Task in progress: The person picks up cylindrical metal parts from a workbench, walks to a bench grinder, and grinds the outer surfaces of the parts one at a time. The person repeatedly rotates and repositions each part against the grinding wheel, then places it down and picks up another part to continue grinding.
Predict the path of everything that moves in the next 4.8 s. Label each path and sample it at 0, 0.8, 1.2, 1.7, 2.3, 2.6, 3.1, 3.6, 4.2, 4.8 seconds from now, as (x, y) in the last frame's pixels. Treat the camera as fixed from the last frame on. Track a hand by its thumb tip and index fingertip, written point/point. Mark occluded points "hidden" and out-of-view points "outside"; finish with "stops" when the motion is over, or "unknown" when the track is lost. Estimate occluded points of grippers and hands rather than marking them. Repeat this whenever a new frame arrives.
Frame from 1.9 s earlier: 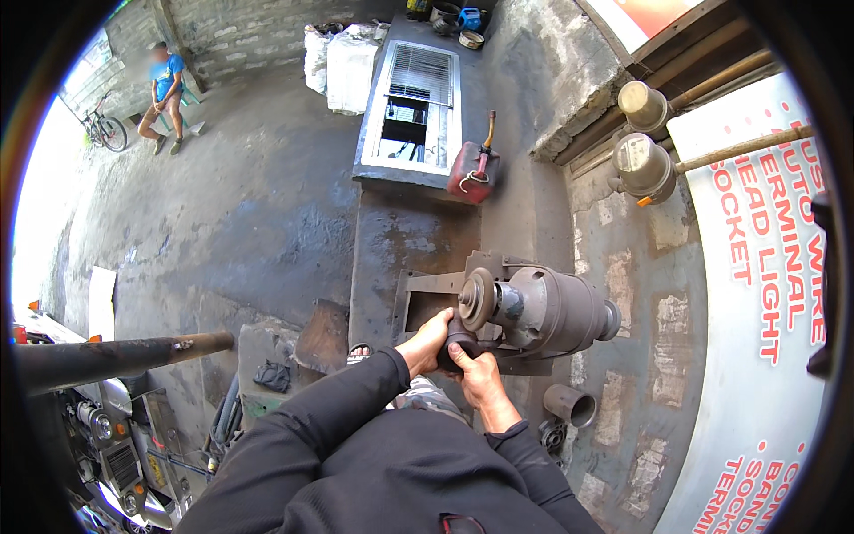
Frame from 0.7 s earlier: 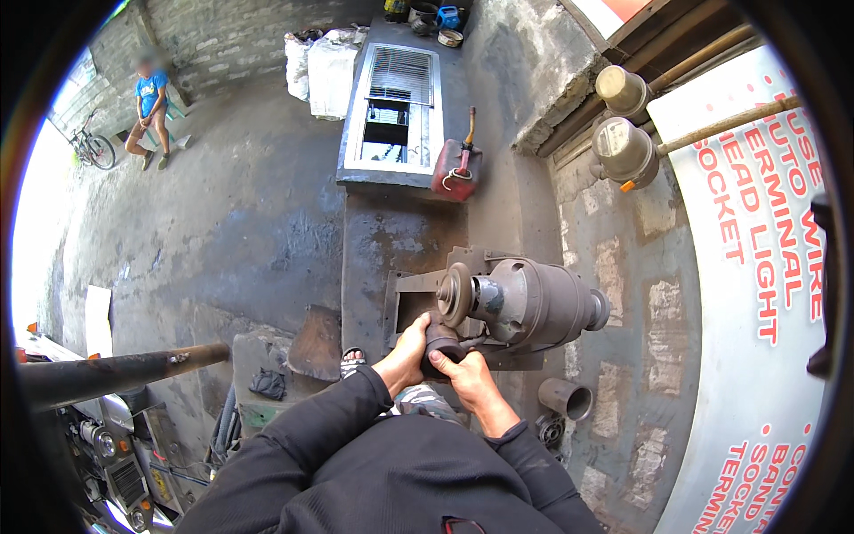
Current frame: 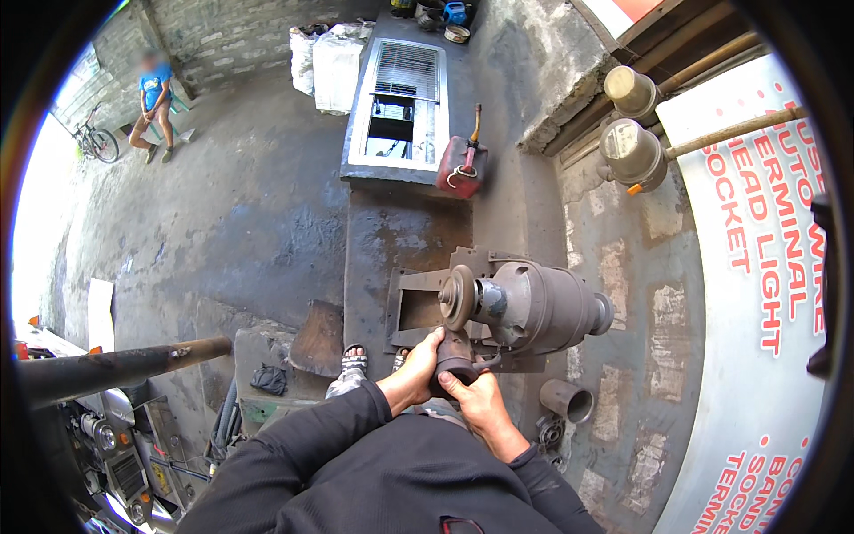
dark cylindrical metal part: (454, 360) (438, 359) (433, 345) (438, 347) (458, 355) (437, 349) (453, 360) (443, 353) (457, 346) (448, 348)
left hand: (436, 327)/(458, 340) (428, 334)/(425, 341) (407, 306)/(442, 324) (424, 305)/(444, 325) (433, 317)/(454, 335) (413, 314)/(442, 329) (433, 316)/(447, 335) (419, 315)/(437, 333) (433, 306)/(450, 325) (422, 311)/(442, 325)
right hand: (438, 373)/(444, 361) (445, 371)/(437, 365) (440, 355)/(431, 350) (455, 347)/(441, 341) (477, 353)/(457, 347) (452, 348)/(439, 343) (474, 358)/(452, 353) (463, 352)/(442, 348) (476, 340)/(455, 336) (468, 344)/(448, 339)

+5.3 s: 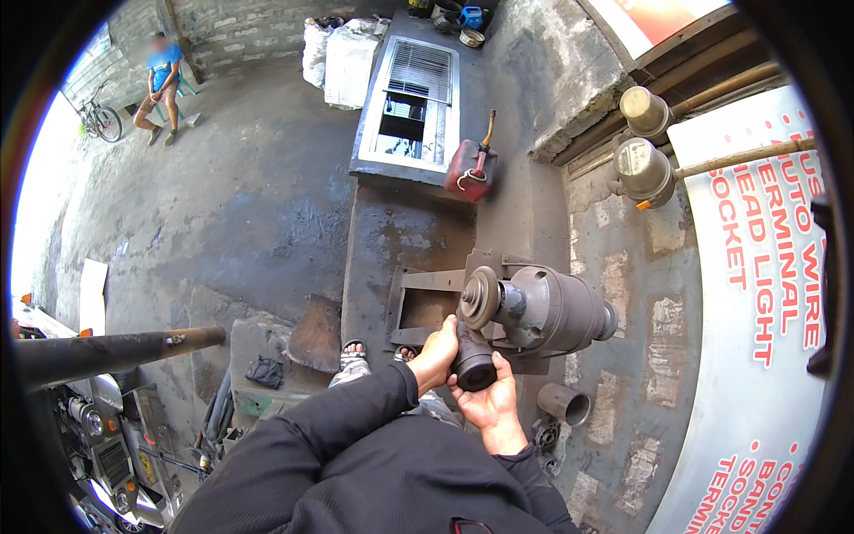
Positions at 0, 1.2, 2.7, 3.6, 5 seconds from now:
dark cylindrical metal part: (472, 358) (465, 358) (464, 344) (457, 336) (460, 378)
left hand: (449, 315)/(460, 336) (441, 324)/(468, 335) (434, 307)/(458, 326) (434, 300)/(448, 321) (425, 336)/(445, 353)
right hand: (495, 353)/(470, 348) (475, 361)/(465, 355) (483, 345)/(455, 340) (475, 342)/(452, 332) (471, 378)/(441, 372)

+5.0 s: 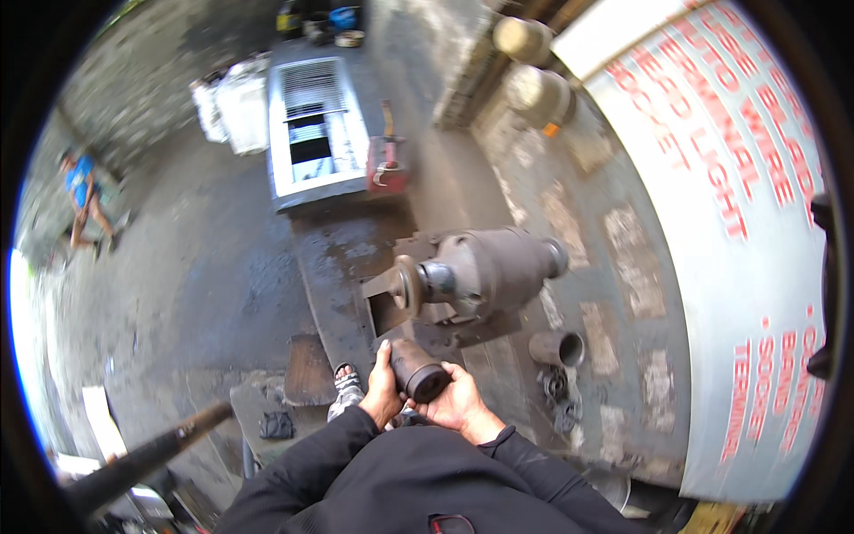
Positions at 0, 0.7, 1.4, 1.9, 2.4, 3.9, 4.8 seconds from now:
dark cylindrical metal part: (418, 370) (533, 453) (547, 440) (560, 445) stops
left hand: (384, 340)/(412, 348) (418, 379)/(415, 383) (392, 418)/(381, 412) (429, 413)/(415, 405) (497, 406)/(492, 387) (586, 433)/(591, 431) (587, 511)/(591, 506)
right hand: (442, 363)/(412, 367) (536, 448)/(524, 448) (550, 439)/(541, 434) (545, 445)/(526, 447) outside (597, 458)/(604, 451) outside/(598, 529)

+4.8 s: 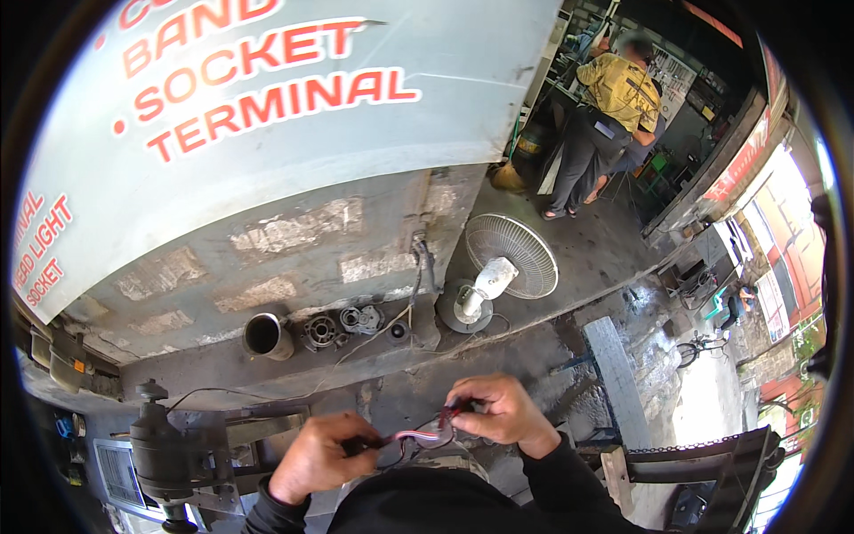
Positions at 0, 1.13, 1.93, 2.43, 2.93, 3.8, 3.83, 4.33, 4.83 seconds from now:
white electric fan: (502, 268) (502, 268) (499, 269) (533, 285) (538, 288) (518, 295) stops
right hand: (454, 421)/(449, 405) (706, 268)/(708, 263) (510, 288)/(504, 287) (533, 269)/(531, 270) (539, 261)/(540, 269) (531, 259)/(528, 268) stops

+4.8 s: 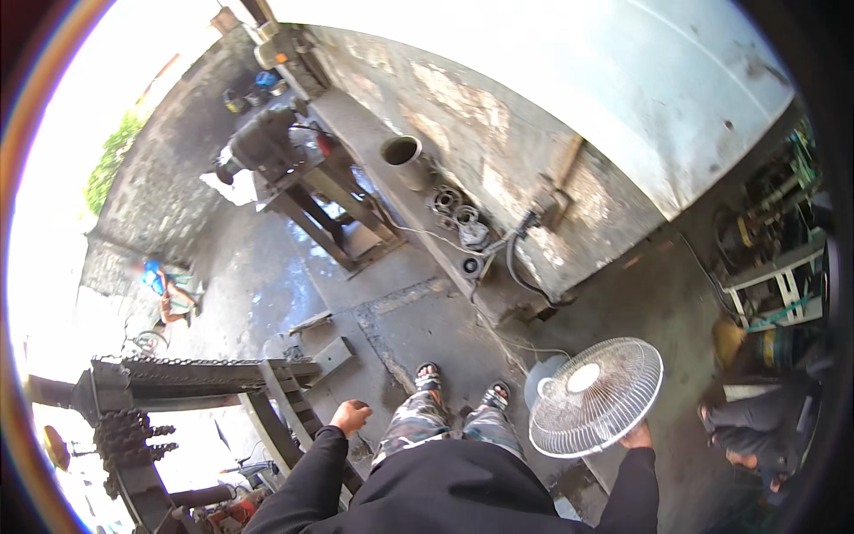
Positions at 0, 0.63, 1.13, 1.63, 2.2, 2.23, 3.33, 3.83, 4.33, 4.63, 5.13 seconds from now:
dark cylindrical metal part: (472, 266) (472, 266) (472, 266) (472, 266) (472, 266) (472, 266) (420, 280) (248, 201) (236, 205) (233, 202) (229, 197)
white electric fan: (592, 396) (590, 400) (598, 405) (597, 403) (582, 360) stops
left hand: (368, 412)/(368, 410) (371, 405)/(373, 404) (367, 403)/(367, 402) (370, 404)/(370, 404) (326, 364)/(330, 365) (319, 359)/(322, 361) (287, 289)/(292, 291) (264, 217)/(290, 225) (237, 210)/(258, 202) (242, 208)/(261, 202) (242, 203)/(255, 197)
right hand: (636, 407)/(626, 404) (630, 409)/(624, 408) (635, 406)/(628, 405) (645, 407)/(636, 408) (470, 335)/(482, 314) (462, 329)/(473, 308) (426, 299)/(451, 276) (270, 227)/(280, 192) (243, 223)/(268, 201) (231, 211)/(253, 208) (230, 208)/(245, 202)

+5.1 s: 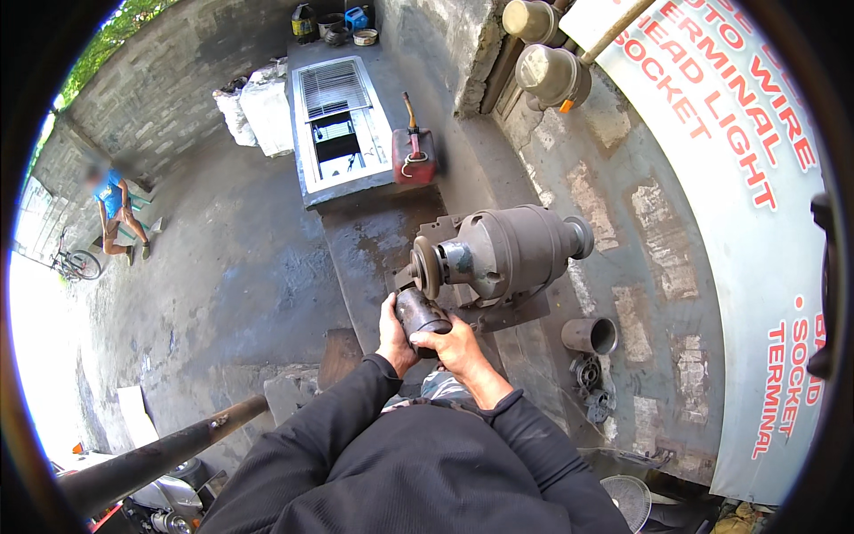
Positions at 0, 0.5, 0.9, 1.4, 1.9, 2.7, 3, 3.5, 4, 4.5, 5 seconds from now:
left hand: (392, 291)/(424, 297) (407, 290)/(430, 299) (388, 289)/(415, 297) (419, 286)/(441, 297) (393, 294)/(423, 296) (405, 298)/(432, 307) (405, 300)/(435, 307) (387, 292)/(422, 299) (398, 284)/(427, 288) (391, 293)/(425, 293) (400, 294)/(432, 295)
right hand: (416, 335)/(424, 315) (437, 325)/(432, 326) (420, 332)/(423, 321) (442, 317)/(435, 322) (420, 322)/(422, 322) (434, 338)/(436, 331) (432, 343)/(438, 329) (412, 332)/(419, 314) (415, 323)/(423, 313) (413, 324)/(423, 312) (420, 331)/(432, 313)

